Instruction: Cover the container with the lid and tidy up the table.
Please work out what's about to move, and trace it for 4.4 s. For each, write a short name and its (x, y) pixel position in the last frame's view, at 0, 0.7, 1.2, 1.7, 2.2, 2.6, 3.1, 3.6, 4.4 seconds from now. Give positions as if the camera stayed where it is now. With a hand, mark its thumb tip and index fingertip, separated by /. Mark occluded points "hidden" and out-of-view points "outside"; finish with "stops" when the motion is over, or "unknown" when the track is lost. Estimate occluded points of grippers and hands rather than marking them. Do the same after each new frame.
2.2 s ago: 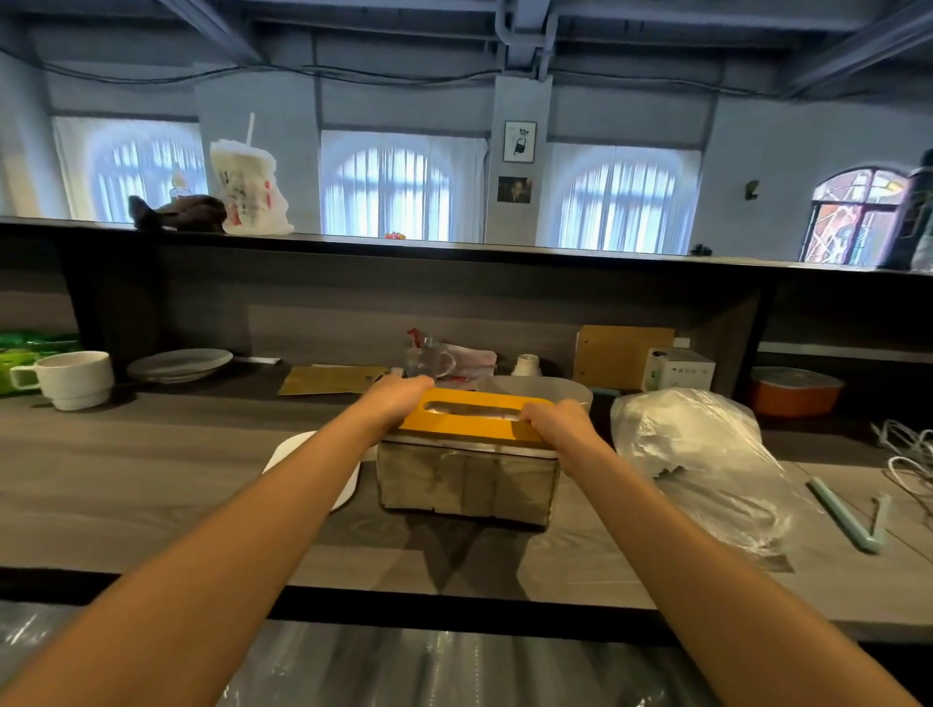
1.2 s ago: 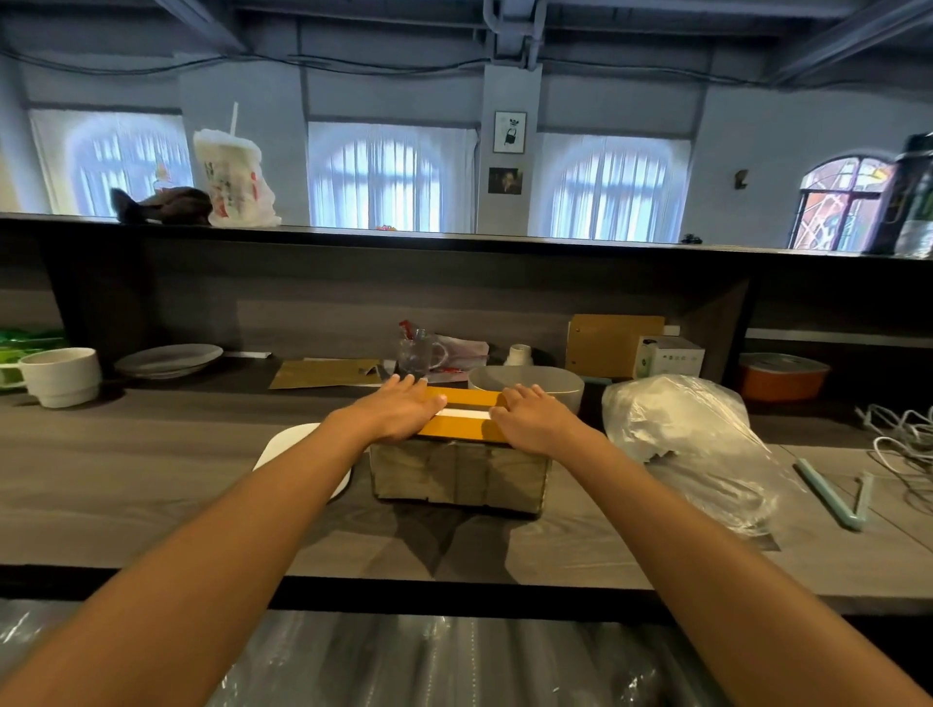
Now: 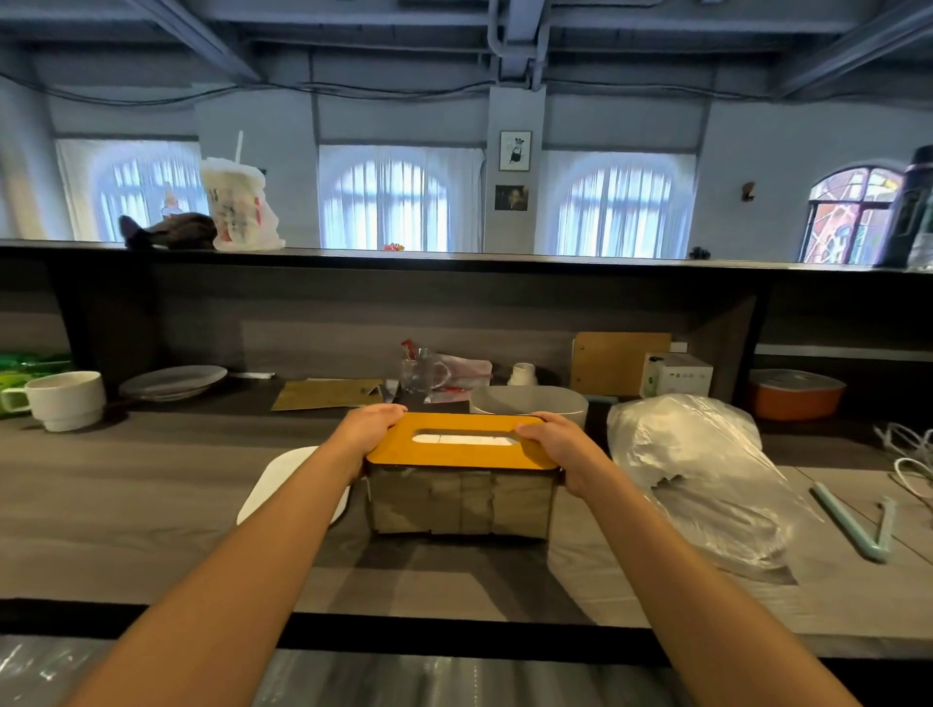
orange slotted lid: (464, 440) (463, 437) (460, 447) (433, 453) (412, 418) (402, 389) stops
clear rectangular tissue box: (461, 494) (461, 493) (461, 508) (442, 517) (415, 475) (404, 435) stops
white oval container: (529, 404) (529, 404) (529, 404) (529, 404) (529, 404) (529, 404) (529, 404) (529, 425) (533, 483)
left hand: (401, 408)/(404, 409) (385, 442)/(388, 442) (377, 465)/(359, 456) (400, 490)/(415, 492) (359, 438)/(359, 441) (370, 401)/(343, 405) (506, 401)/(475, 372) (494, 410)/(464, 405) (511, 462)/(465, 429)
right hand: (516, 425)/(528, 418) (535, 446)/(545, 434) (534, 463)/(543, 452) (515, 460)/(539, 448) (437, 447)/(449, 436) (422, 415)/(443, 409) (555, 402)/(599, 389) (559, 415)/(593, 407) (674, 472)/(676, 457)

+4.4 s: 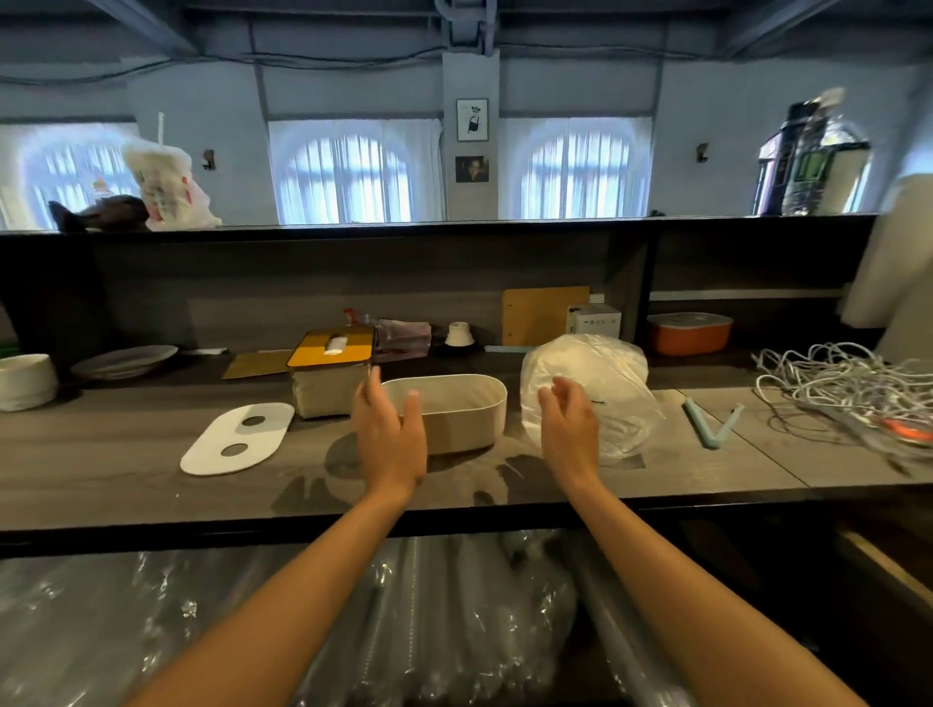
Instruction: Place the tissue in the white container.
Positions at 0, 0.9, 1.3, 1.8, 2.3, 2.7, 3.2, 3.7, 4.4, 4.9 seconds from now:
clear plastic bag: (595, 391) (583, 359) (594, 374) (596, 377) (601, 375) (594, 371) (558, 362) (567, 344) stops
stack of white tissues: hidden hidden hidden hidden hidden (591, 362) (602, 336) (598, 351) (557, 379) (565, 384)
left hand: (406, 386)/(372, 365) (558, 328)/(550, 325) (557, 344)/(556, 354) (558, 347)/(562, 366) (560, 349)/(576, 367) (551, 347)/(552, 357) (542, 360)/(523, 350) (551, 359)/(572, 366) (568, 381)/(564, 380) (570, 386)/(567, 382)
right hand: (543, 386)/(551, 377) (604, 323)/(587, 334) (601, 338)/(583, 354) (602, 355)/(614, 369) (586, 346)/(582, 364) (586, 346)/(591, 355) (605, 325)/(613, 315) (607, 335)/(603, 324) (567, 365)/(561, 367) (571, 348)/(572, 351)

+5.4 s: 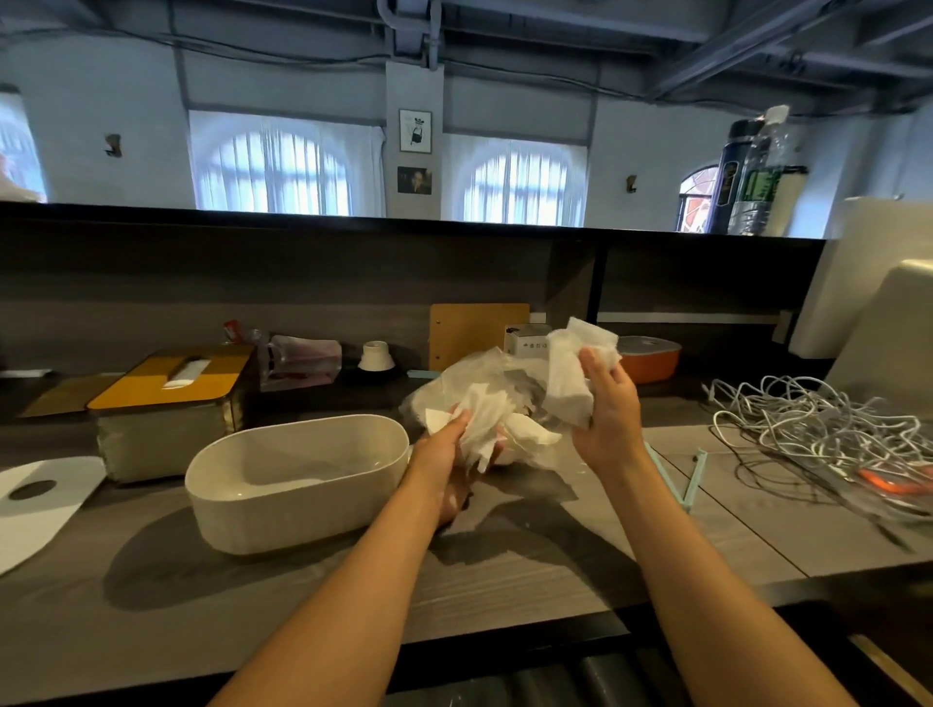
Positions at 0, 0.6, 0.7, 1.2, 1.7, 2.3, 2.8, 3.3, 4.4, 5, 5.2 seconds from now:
stack of white tissues: (522, 405) (491, 421) (489, 424) (491, 423) (483, 430) (493, 428) (492, 428) (486, 420) (477, 419) (481, 412) (495, 409)
left hand: (475, 407)/(484, 412) (479, 393)/(481, 395) (473, 405)/(463, 400) (460, 415)/(460, 409) (476, 407)/(466, 403) (486, 429)/(467, 413) (491, 430)/(474, 408) (478, 414)/(462, 407) (484, 416)/(464, 406) (489, 426)/(478, 404) (485, 427)/(470, 405)
right hand: (577, 347)/(573, 341) (504, 403)/(505, 396) (504, 414)/(505, 399) (541, 392)/(536, 389) (519, 411)/(517, 401) (539, 374)/(534, 363) (515, 387)/(514, 383) (524, 394)/(520, 409) (500, 414)/(503, 393) (500, 408)/(503, 404) (529, 391)/(532, 384)

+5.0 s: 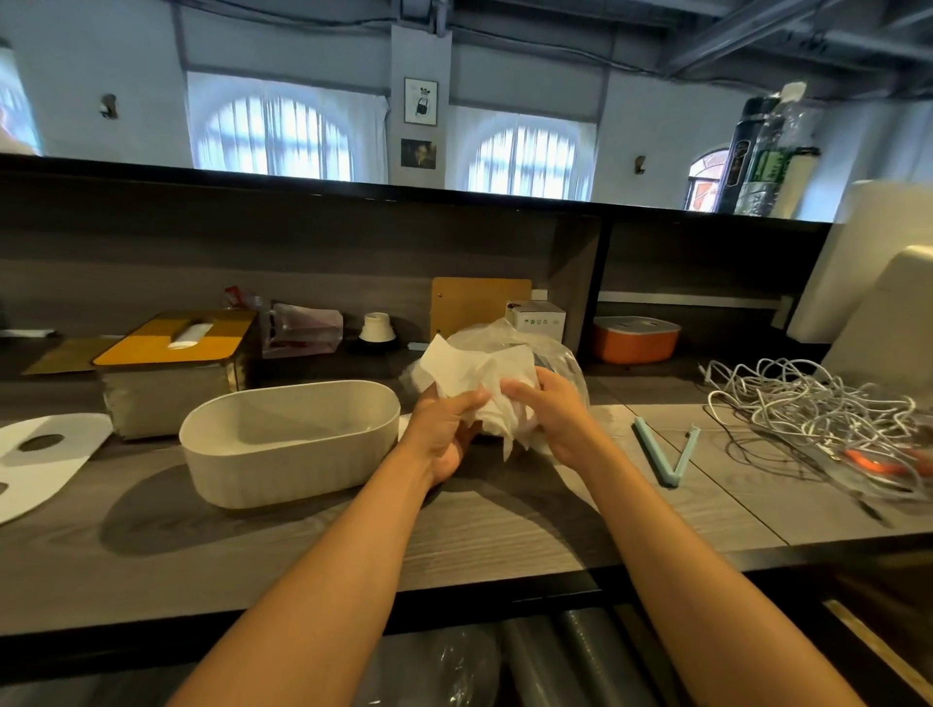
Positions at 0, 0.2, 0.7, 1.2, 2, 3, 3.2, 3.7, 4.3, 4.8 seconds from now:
stack of white tissues: (481, 382) (495, 379) (486, 397) (497, 384) (499, 408) (493, 416) (495, 399) (513, 367) (486, 394) (479, 401)
left hand: (489, 395)/(477, 374) (484, 396)/(470, 375) (471, 388)/(463, 379) (456, 384)/(448, 373) (455, 360)/(506, 386) (440, 360)/(469, 355) (439, 355)/(464, 355) (465, 358)/(496, 382) (458, 379)/(466, 379) (460, 375)/(463, 376)
right hand: (499, 378)/(502, 375) (528, 362)/(531, 356) (503, 374)/(497, 384) (526, 369)/(528, 368) (491, 384)/(497, 387) (491, 395)/(501, 384) (503, 378)/(503, 363) (528, 344)/(542, 337) (520, 360)/(526, 358) (488, 385)/(498, 381)

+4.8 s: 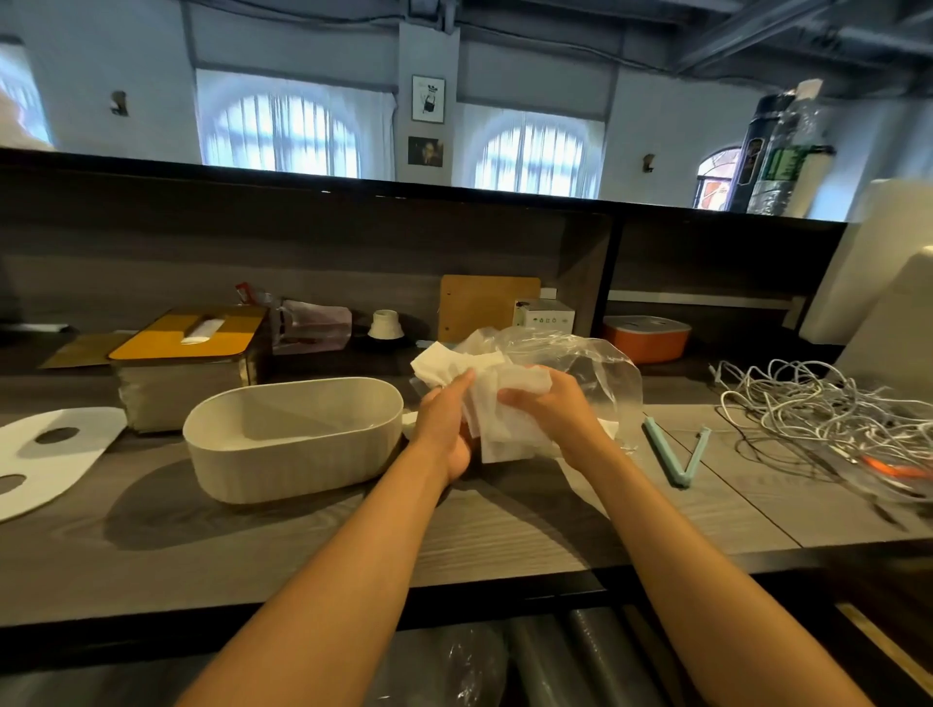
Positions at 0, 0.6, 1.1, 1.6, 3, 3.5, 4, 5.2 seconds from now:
stack of white tissues: (488, 399) (491, 402) (486, 399) (505, 391) (529, 396) (509, 393) (523, 369) (527, 367)
left hand: (470, 373)/(473, 374) (468, 372)/(484, 377) (467, 370)/(477, 378) (507, 392)/(497, 373) (530, 423)/(529, 402) (518, 390)/(505, 379) (509, 386)/(503, 384) (473, 357)/(493, 376)
right hand: (498, 383)/(508, 380) (494, 390)/(498, 381) (497, 385)/(507, 382) (544, 340)/(538, 335) (556, 344)/(550, 346) (530, 355)/(526, 350) (538, 346)/(538, 341) (542, 346)/(541, 335)

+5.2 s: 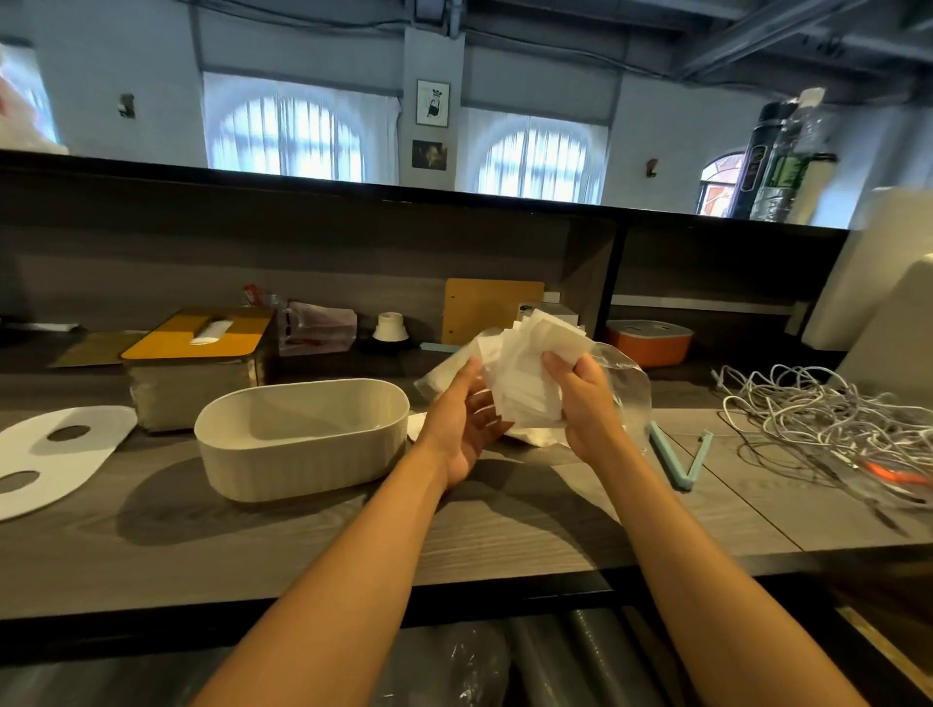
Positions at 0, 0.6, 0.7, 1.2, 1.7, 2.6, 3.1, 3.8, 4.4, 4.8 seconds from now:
stack of white tissues: (531, 370) (542, 368) (531, 376) (512, 393) (497, 403) (382, 438) (389, 443) (430, 433) (415, 455) (422, 459)
left hand: (478, 360)/(497, 379) (472, 381)/(464, 374) (476, 384)/(464, 381) (488, 366)/(508, 374) (504, 404)/(488, 389) (355, 413)/(384, 414) (366, 402)/(408, 419) (408, 432)/(381, 399) (379, 396)/(385, 401) (383, 406)/(394, 399)
right hand: (546, 349)/(545, 339) (561, 346)/(553, 332) (546, 352)/(534, 340) (521, 368)/(519, 352) (533, 360)/(505, 367) (466, 424)/(457, 422) (397, 425)/(394, 431) (447, 422)/(462, 393) (421, 399)/(428, 418) (435, 410)/(436, 417)

